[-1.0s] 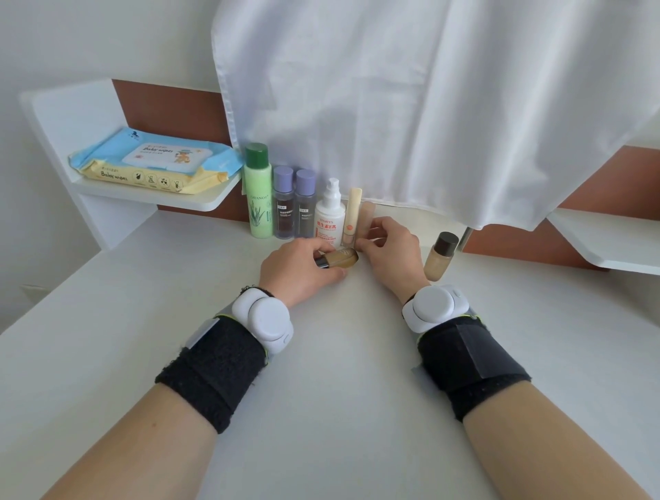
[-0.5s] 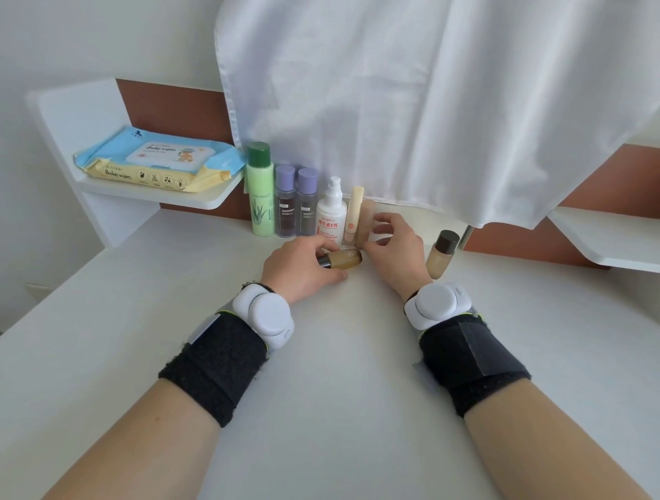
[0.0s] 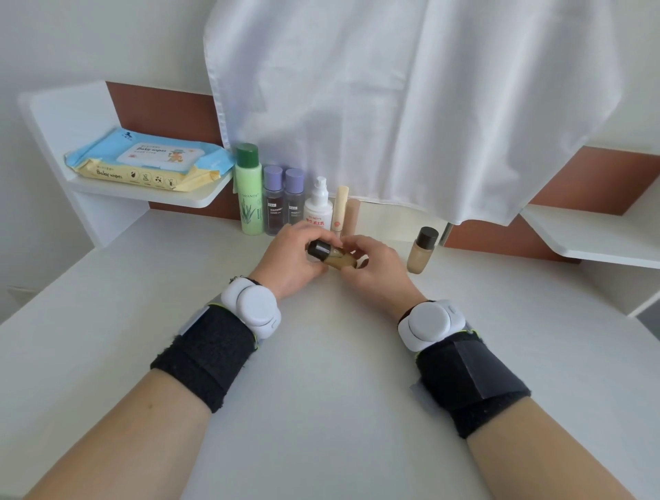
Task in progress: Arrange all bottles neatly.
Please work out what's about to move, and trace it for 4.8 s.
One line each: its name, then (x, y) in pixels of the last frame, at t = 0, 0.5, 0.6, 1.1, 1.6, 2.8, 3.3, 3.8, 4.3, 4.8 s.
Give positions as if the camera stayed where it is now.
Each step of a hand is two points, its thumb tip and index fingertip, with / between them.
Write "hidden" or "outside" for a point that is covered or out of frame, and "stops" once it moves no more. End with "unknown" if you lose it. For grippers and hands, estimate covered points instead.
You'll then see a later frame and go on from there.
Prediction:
small amber bottle with black cap: (332, 255) (359, 240) (366, 238) (369, 226) stops
small tan bottle with black cap: (422, 250) (422, 250) (422, 250) (422, 250) (422, 250) (422, 250) (408, 240) (392, 232) (386, 229) (383, 229)
left hand: (324, 268)/(341, 245) (316, 239)/(328, 209) (324, 247)/(338, 233) (344, 265)/(349, 259) (342, 264)/(350, 260) (342, 273)/(351, 271) (364, 268)/(371, 271) stops
right hand: (345, 263)/(332, 244) (353, 248)/(364, 241) (360, 249)/(373, 239) (360, 235)/(372, 229) (358, 238)/(371, 226) (401, 247)/(447, 224) (393, 246)/(417, 230) (380, 244)/(396, 227) (376, 242)/(392, 225) (373, 240)/(388, 223)

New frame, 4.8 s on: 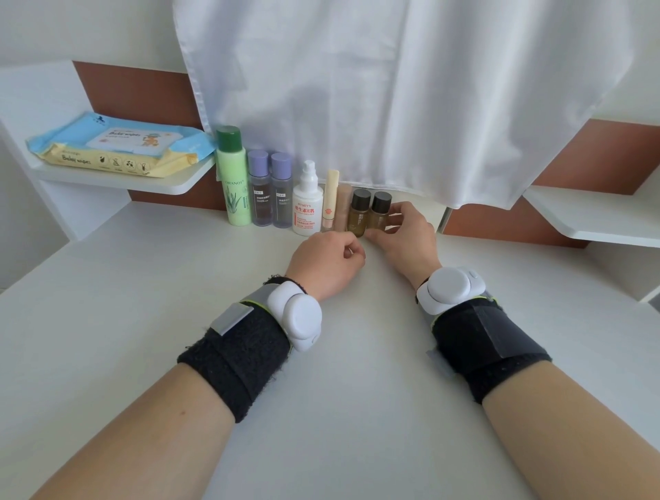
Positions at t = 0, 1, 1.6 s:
left hand: (357, 253)/(364, 257) (345, 276)/(349, 272) (343, 326)/(343, 298)
right hand: (367, 228)/(383, 210) (403, 273)/(400, 250) (407, 322)/(395, 303)

